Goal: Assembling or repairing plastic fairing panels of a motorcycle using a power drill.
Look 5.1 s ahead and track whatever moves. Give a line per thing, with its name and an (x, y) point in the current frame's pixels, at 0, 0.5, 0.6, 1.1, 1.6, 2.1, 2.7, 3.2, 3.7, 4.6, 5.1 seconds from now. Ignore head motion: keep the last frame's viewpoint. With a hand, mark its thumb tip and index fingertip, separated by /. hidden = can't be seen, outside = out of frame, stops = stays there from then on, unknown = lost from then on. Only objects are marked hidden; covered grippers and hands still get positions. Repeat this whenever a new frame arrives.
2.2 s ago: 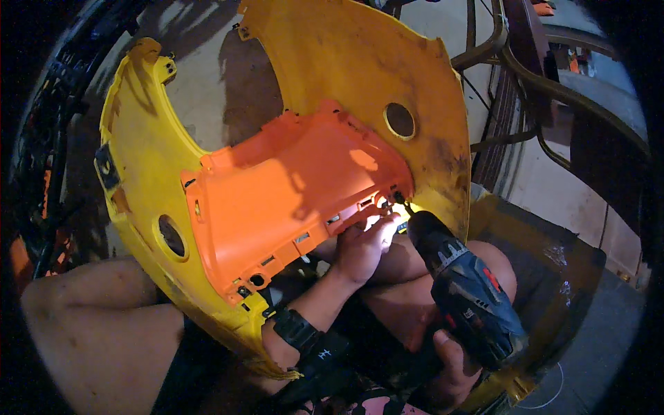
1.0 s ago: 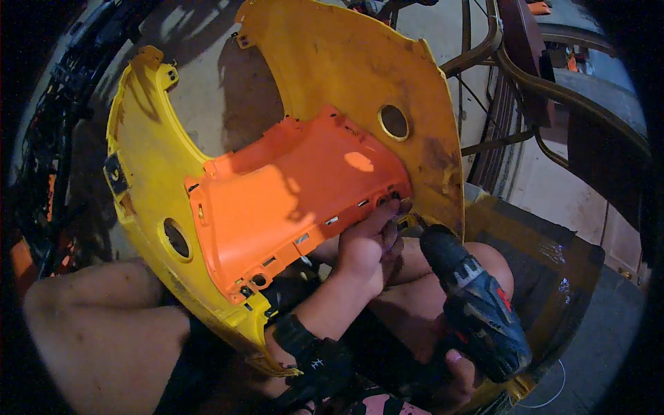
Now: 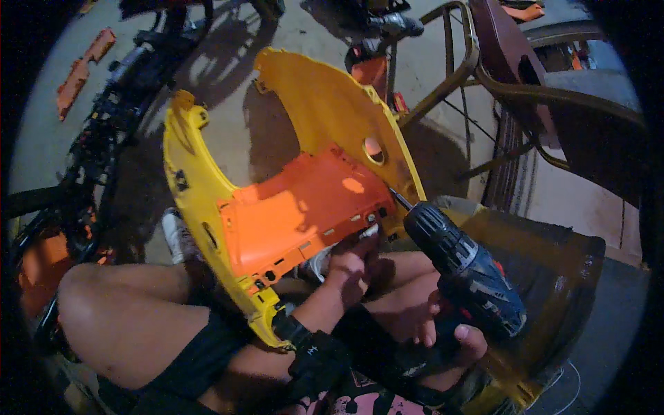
blue cordless drill: (476, 280) (483, 285) (490, 285) (483, 292) (459, 312) (444, 313) (322, 183) (230, 173) (214, 124) (201, 117) (181, 111)
yellow and orange fairing assembly: (303, 212) (353, 273) (353, 273) (297, 211) (323, 190) (270, 150) (218, 158) (207, 132) (179, 137) (171, 144) (176, 151)
left hand: (370, 229)/(376, 228) (359, 336)/(351, 363) (369, 369)/(340, 394) (189, 136)/(193, 149) (236, 93)/(224, 108) (234, 95)/(205, 100) (161, 158)/(152, 145) (152, 155)/(143, 147) (157, 159)/(143, 151) (155, 167)/(142, 154) (153, 168)/(154, 152)
right hand: (465, 333)/(433, 305) (473, 330)/(442, 297) (476, 329)/(450, 297) (470, 338)/(450, 294) (442, 369)/(415, 321) (424, 361)/(405, 319) (296, 211)/(270, 210) (212, 195)/(208, 192) (203, 146)/(203, 143) (191, 140)/(192, 140) (174, 141)/(178, 137)

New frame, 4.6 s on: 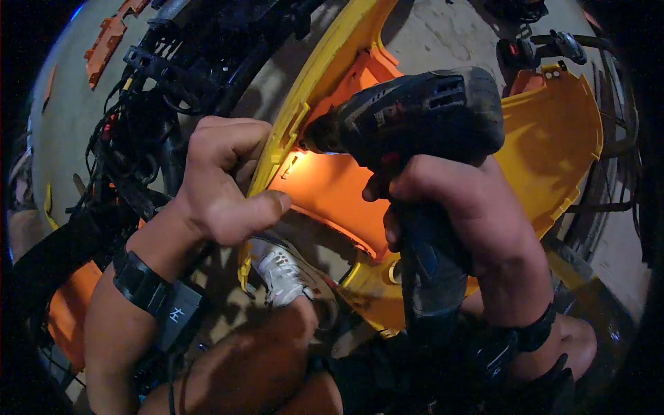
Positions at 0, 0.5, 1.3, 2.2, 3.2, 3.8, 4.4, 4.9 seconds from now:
blue cordless drill: (415, 127) (371, 100) (422, 127) (544, 183) (414, 157) (394, 152) (403, 156) (404, 159)
yellow and orange fairing assembly: (342, 178) (347, 187) (341, 195) (364, 157) (356, 171) (378, 179) (379, 183) (381, 184)
left hand: (276, 199)/(239, 167) (269, 200)/(265, 161) (284, 194)/(251, 175) (298, 173)/(291, 172) (315, 169)/(310, 156) (331, 156)/(320, 142) (323, 153)/(320, 144) (329, 154)/(324, 142)
right hand: (401, 180)/(378, 165) (360, 178)/(351, 157) (434, 229)/(419, 198) (535, 214)/(524, 191) (394, 210)/(386, 175) (379, 204)/(377, 183) (394, 201)/(388, 189) (395, 204)/(388, 186)

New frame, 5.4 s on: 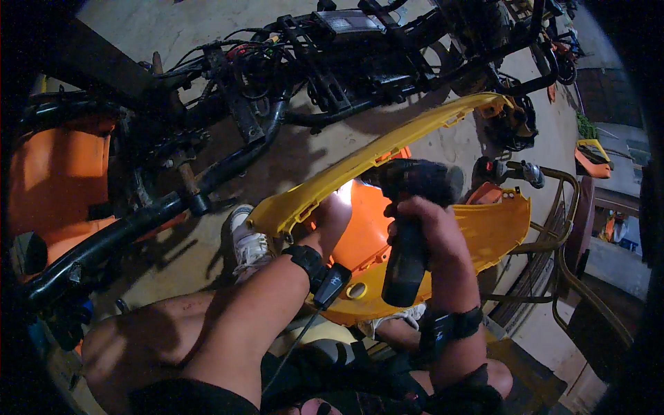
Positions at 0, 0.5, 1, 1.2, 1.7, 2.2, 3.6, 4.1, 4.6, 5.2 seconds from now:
blue cordless drill: (413, 185) (421, 178) (562, 232) (564, 257) (474, 180) (426, 163) (425, 165) (420, 166) (418, 155) (420, 158)
yellow and orange fairing assembly: (363, 216) (367, 213) (371, 206) (364, 208) (365, 202) (358, 209) (362, 213) stops
left hand: (349, 177)/(344, 167) (350, 177)/(343, 165) (350, 199)/(348, 205) (344, 191)/(346, 201) (342, 184)/(348, 184) (319, 181)/(329, 186) (328, 182)/(329, 181) (336, 183)/(324, 177) stops
right hand: (404, 203)/(398, 201) (411, 202)/(404, 195) (544, 268)/(533, 248) (549, 289)/(536, 265) (464, 199)/(453, 195) (420, 178)/(411, 183) (423, 186)/(407, 195) (417, 186)/(401, 193) (408, 177)/(400, 179) (408, 181)/(403, 185)

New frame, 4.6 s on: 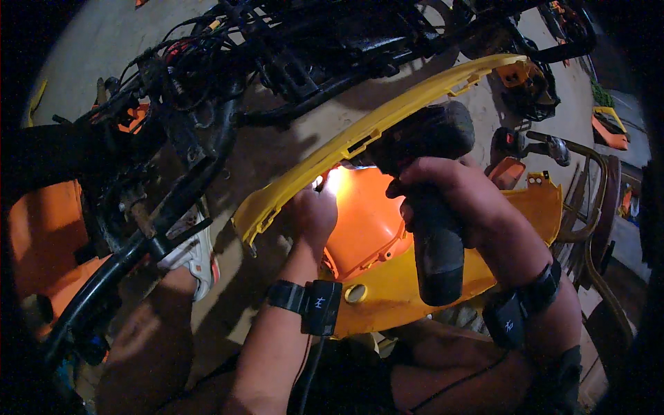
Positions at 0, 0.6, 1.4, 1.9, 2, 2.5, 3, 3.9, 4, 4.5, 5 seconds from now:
blue cordless drill: (422, 142) (425, 146) (428, 150) (423, 150) (431, 149) (461, 159) (472, 201) (469, 270) (467, 269) (468, 269) (454, 267)
yellow and orange fairing assembly: (363, 205) (365, 206) (367, 205) (363, 204) (368, 205) (372, 190) (363, 192) (363, 197) (363, 197) (360, 198) (357, 195)
left hand: (329, 171)/(319, 167) (329, 172)/(315, 171) (333, 169)/(331, 160) (323, 167)/(326, 158) (332, 171)/(332, 163) (341, 168)/(332, 158) (340, 163)/(337, 165) (368, 230)/(357, 236) (364, 226)/(355, 228) (385, 261)/(389, 246) (384, 258)/(386, 246)
right hand: (409, 175)/(400, 175) (409, 180)/(403, 183) (421, 185)/(412, 192) (415, 188)/(400, 189) (423, 183)/(411, 184) (453, 182)/(444, 182) (463, 235)/(452, 224) (466, 289)/(451, 290) (464, 289)/(448, 290) (460, 288)/(450, 281) (444, 283)/(433, 281)

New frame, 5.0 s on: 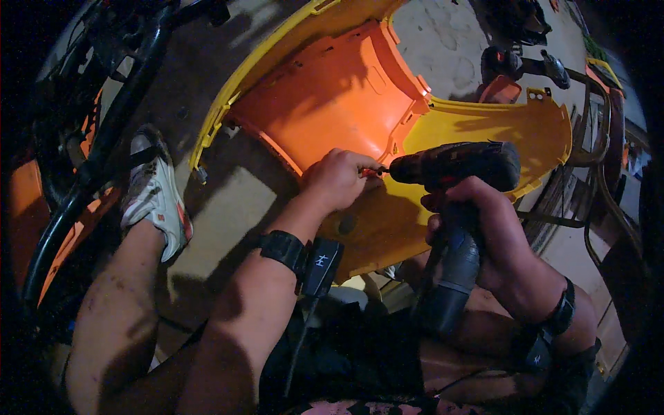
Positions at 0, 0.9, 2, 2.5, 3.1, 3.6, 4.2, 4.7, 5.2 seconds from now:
blue cordless drill: (462, 169) (461, 175) (491, 163) (612, 128) (578, 94) (558, 93) (536, 27) (446, 23) (450, 18)
yellow and orange fairing assembly: (332, 109) (337, 106) (340, 107) (377, 103) (336, 92) (340, 97) (354, 108) (360, 114) (346, 113)
left hand: (374, 181)/(375, 167) (365, 180)/(377, 170) (379, 175)/(379, 168) (440, 118)/(427, 122) (421, 114)/(416, 115) (419, 115)/(412, 115) (368, 57)/(364, 66) (359, 58)/(355, 59) (353, 58)/(347, 48)
right hand: (453, 188)/(437, 191) (448, 198)/(440, 198) (481, 188)/(465, 184) (621, 144)/(601, 133) (583, 117)/(562, 103) (561, 109)/(545, 104) (527, 21)/(513, 26) (449, 9)/(433, 19) (447, 13)/(430, 21)

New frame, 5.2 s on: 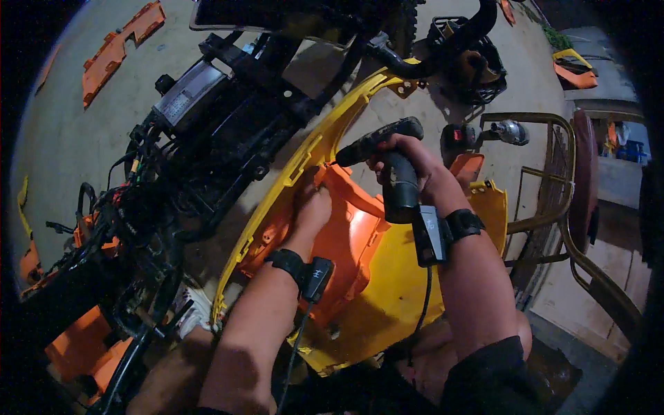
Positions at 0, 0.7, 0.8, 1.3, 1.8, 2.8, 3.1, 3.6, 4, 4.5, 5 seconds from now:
blue cordless drill: (390, 145) (400, 137) (410, 134) (440, 207) (414, 212) (408, 206) (409, 206) (409, 205) (407, 201) (409, 200) (415, 196)
yellow and orange fairing assembly: (324, 237) (320, 238) (323, 237) (319, 285) (329, 285) (332, 285) (332, 284) (332, 284) (331, 285) (333, 282) (336, 277)
left hand: (322, 187)/(316, 175) (319, 190)/(311, 176) (319, 185)/(312, 173) (336, 226)/(333, 221) (337, 232)/(338, 231) (339, 240)/(334, 233) (340, 241)/(334, 233) (340, 239)/(335, 232) (340, 242)/(336, 233) (342, 245)/(340, 231) (352, 226)/(345, 223)
right hand: (385, 145)/(374, 152) (400, 153)/(391, 152) (411, 155)/(397, 152) (444, 220)/(428, 228) (424, 222)/(409, 232) (422, 220)/(402, 224) (424, 219)/(403, 222) (422, 218)/(402, 223) (420, 215)/(404, 223) (419, 214)/(404, 221) (426, 207)/(407, 212)

